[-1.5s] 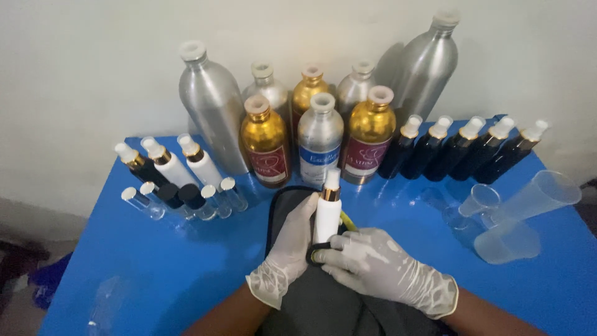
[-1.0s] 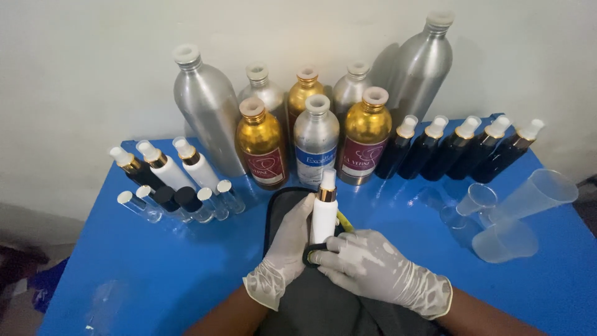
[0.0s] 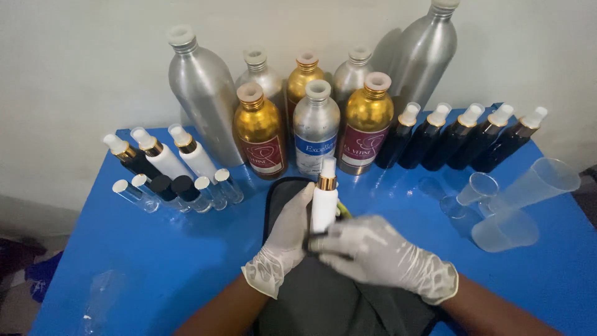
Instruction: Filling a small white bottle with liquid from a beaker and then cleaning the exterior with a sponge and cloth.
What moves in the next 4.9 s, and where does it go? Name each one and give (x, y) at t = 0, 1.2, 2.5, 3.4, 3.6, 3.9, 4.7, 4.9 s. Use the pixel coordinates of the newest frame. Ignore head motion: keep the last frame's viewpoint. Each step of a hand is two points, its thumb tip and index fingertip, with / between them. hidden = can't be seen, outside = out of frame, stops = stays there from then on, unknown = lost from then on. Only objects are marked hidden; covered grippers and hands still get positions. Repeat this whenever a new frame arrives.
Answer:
right hand: (326, 261)/(312, 248) (324, 264)/(315, 250) (335, 232)/(328, 214) (330, 264)/(316, 249) (337, 223)/(331, 206) (340, 219)/(334, 203) (337, 233)/(329, 216) (332, 248)/(322, 240)

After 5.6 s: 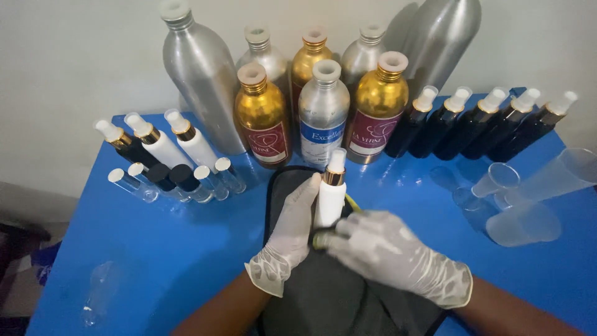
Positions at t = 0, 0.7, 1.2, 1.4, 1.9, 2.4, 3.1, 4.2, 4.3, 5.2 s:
right hand: (334, 254)/(320, 239) (336, 251)/(327, 240) (348, 218)/(341, 201) (336, 261)/(324, 248) (343, 223)/(333, 207) (338, 234)/(333, 224) (348, 221)/(338, 203) (342, 229)/(335, 213) (336, 258)/(324, 244) (349, 212)/(343, 194)

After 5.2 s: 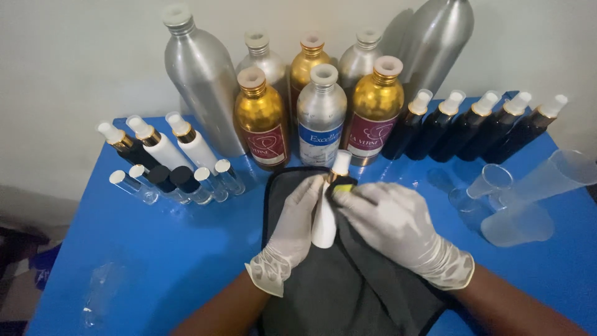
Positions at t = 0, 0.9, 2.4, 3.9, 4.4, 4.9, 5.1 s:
right hand: (345, 211)/(339, 193) (333, 253)/(321, 236) (338, 240)/(322, 223) (337, 237)/(326, 226) (342, 211)/(335, 196) (334, 259)/(317, 247) (340, 220)/(332, 203)

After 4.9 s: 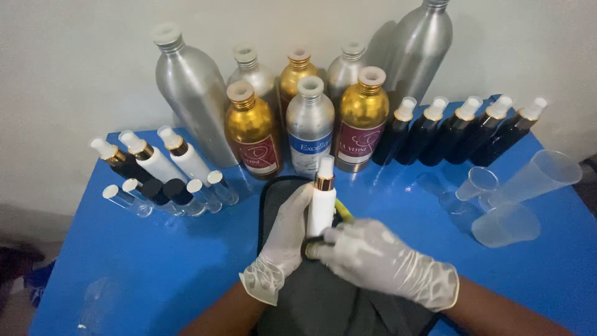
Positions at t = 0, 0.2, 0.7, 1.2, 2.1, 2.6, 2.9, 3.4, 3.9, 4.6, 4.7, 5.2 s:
gray and yellow cloth: (328, 275) (334, 268) (330, 274) (332, 266) (330, 271) (332, 265) (329, 271) (334, 266) stops
right hand: (328, 265)/(311, 253) (333, 226)/(324, 209) (325, 258)/(315, 245) (336, 222)/(327, 205) (328, 261)/(317, 248) (329, 233)/(325, 222) (331, 258)/(314, 246) (335, 220)/(331, 204) (329, 250)/(315, 238) (329, 252)/(318, 240) (328, 231)/(319, 216) (335, 214)/(330, 199)

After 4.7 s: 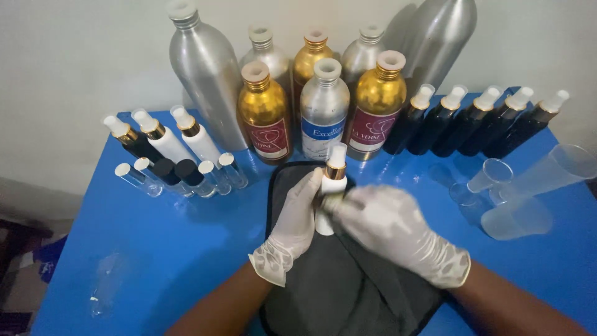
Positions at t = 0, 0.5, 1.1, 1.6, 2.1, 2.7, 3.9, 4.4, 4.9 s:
right hand: (337, 219)/(329, 204) (345, 202)/(340, 187) (338, 237)/(326, 226) (344, 204)/(338, 188) (346, 204)/(339, 190) (336, 243)/(322, 233) (336, 245)/(322, 231) (344, 200)/(343, 189) (353, 198)/(346, 180)

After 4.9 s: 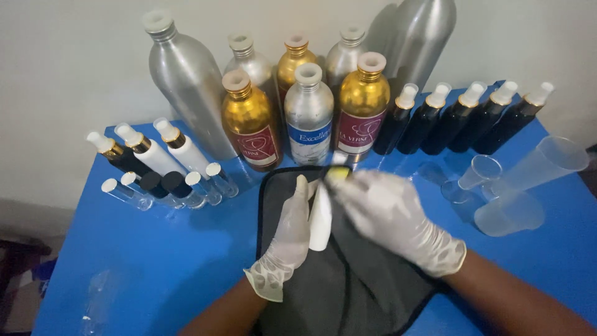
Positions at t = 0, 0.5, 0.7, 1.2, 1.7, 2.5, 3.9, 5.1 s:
white spray bottle with gold collar: (324, 204) (323, 201) (327, 205) (330, 207) (331, 201) (332, 210) (330, 219) (322, 228)
gray and yellow cloth: (336, 254) (334, 259) (337, 251) (348, 243) (344, 244) (336, 250) (338, 254) (329, 259)
left hand: (299, 179)/(330, 181) (295, 177)/(327, 182) (317, 189)/(335, 188) (337, 205)/(339, 191) (343, 208)/(335, 191) (346, 224)/(332, 192) (349, 235)/(333, 214) (344, 247)/(336, 232)
right hand: (342, 200)/(334, 182) (324, 228)/(318, 208) (350, 180)/(348, 160) (389, 155)/(380, 163) (385, 182)/(357, 157) (375, 184)/(381, 159) (360, 190)/(366, 190) (346, 227)/(342, 205)

